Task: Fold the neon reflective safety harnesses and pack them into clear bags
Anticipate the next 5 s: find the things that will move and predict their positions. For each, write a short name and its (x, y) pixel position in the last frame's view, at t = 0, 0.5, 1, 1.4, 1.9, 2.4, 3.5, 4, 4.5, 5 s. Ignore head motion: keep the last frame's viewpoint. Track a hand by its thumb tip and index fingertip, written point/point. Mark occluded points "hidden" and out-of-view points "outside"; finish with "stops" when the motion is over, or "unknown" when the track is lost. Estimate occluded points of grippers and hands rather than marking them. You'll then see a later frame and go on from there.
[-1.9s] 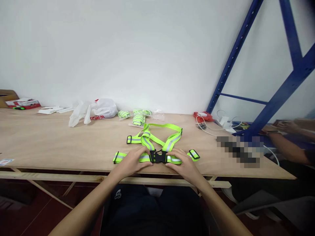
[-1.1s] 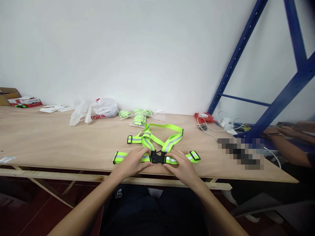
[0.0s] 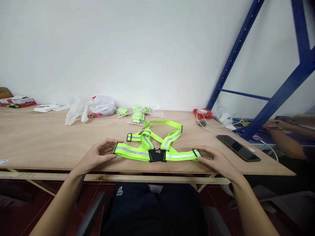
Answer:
neon reflective safety harness: (157, 146) (158, 141) (159, 142) (159, 142) (160, 143) (161, 140) (165, 146) (164, 146) (163, 145) (162, 141)
left hand: (119, 154)/(121, 144) (120, 150)/(120, 141) (128, 158)/(130, 148) (127, 158)/(131, 145) (126, 155)/(129, 143) (171, 176)/(176, 163) (176, 172)/(179, 165) (178, 175)/(180, 165) (176, 175)/(182, 164) (178, 171)/(182, 158)
right hand: (195, 156)/(192, 149) (201, 154)/(198, 149) (224, 140)/(229, 135) (240, 145)/(248, 143) (225, 137)/(230, 134) (184, 125)/(182, 122) (170, 130)/(168, 129) (171, 121)/(169, 120) (162, 120)/(160, 116) (156, 120)/(153, 118)

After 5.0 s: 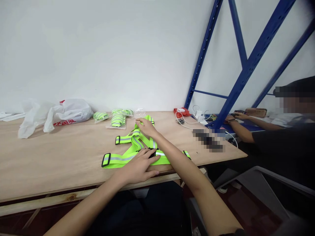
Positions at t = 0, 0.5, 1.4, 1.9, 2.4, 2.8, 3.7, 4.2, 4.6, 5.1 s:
left hand: (158, 172)/(162, 158) (134, 123)/(136, 124) (116, 128)/(117, 127) (109, 120)/(112, 119) (105, 119)/(109, 119) (112, 123)/(115, 123) (144, 182)/(145, 159) (142, 184)/(146, 157) (144, 184)/(146, 156) (143, 178)/(141, 152)
right hand: (136, 122)/(134, 121) (140, 123)/(138, 124) (141, 128)/(139, 127) (140, 130)/(139, 130) (140, 130)/(138, 130) (140, 128)/(139, 130) (124, 147)/(131, 143) (131, 144)/(130, 140) (137, 140)/(131, 138) (137, 132)/(131, 125)

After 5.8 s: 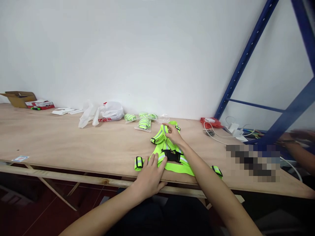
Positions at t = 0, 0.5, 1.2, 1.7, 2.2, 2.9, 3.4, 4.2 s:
left hand: (166, 183)/(166, 158) (166, 183)/(166, 158) (167, 184)/(166, 159) (167, 184)/(167, 160) (167, 184)/(167, 160) (166, 196)/(171, 166) (166, 195)/(172, 167) (165, 170)/(166, 159)
right hand: (166, 134)/(161, 124) (168, 128)/(164, 118) (164, 112)/(161, 109) (167, 120)/(165, 113) (163, 112)/(168, 106) (165, 112)/(166, 108) (161, 119)/(161, 117) (197, 171)/(190, 163)

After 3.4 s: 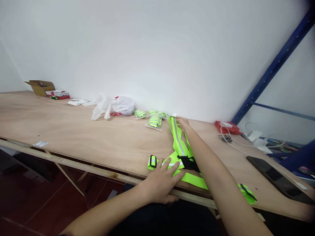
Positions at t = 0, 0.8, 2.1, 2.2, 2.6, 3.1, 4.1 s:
left hand: (179, 202)/(186, 172) (178, 174)/(179, 163) (152, 163)/(154, 153) (150, 162)/(152, 152) (149, 160)/(153, 151) (145, 162)/(150, 159) (165, 185)/(171, 163)
right hand: (174, 119)/(174, 117) (214, 181)/(205, 171) (231, 187)/(227, 169) (236, 189)/(231, 173) (241, 189)/(233, 177) (242, 193)/(230, 183) (196, 183)/(190, 168)

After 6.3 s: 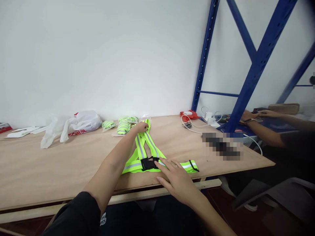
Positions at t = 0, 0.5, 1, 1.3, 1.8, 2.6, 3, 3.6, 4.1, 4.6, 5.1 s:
left hand: (146, 130)/(149, 128) (145, 125)/(145, 121) (152, 123)/(150, 124) (146, 116)/(145, 118) (144, 124)/(144, 121) (137, 126)/(135, 124) (138, 127)/(136, 126) (146, 121)/(145, 121) (148, 129)/(148, 129) (110, 179)/(118, 161) (109, 172)/(114, 158)
right hand: (159, 176)/(155, 162) (159, 176)/(155, 162) (158, 177)/(155, 163) (158, 176)/(155, 162) (161, 178)/(156, 165) (161, 177)/(156, 165) (162, 177)/(156, 164) (162, 177)/(157, 164) (163, 176)/(158, 164) (167, 166)/(161, 162) (149, 168)/(145, 159)

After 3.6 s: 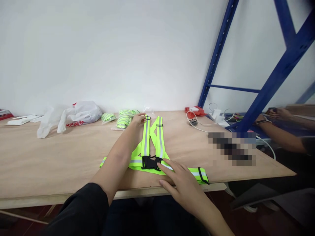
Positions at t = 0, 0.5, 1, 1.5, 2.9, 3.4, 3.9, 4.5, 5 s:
neon reflective safety harness: (153, 148) (153, 147) (148, 149) (145, 149) (152, 150) (152, 151) (151, 149) (148, 152) (145, 151)
left hand: (148, 116)/(146, 116) (149, 124)/(150, 124) (104, 179)/(114, 158) (103, 171)/(110, 155) (173, 178)/(175, 166) (173, 196)/(173, 167) (169, 193)/(170, 166) (157, 189)/(162, 168) (154, 187)/(157, 167)
right hand: (162, 179)/(157, 165) (163, 179)/(157, 165) (168, 168)/(161, 163) (148, 168)/(144, 158) unknown

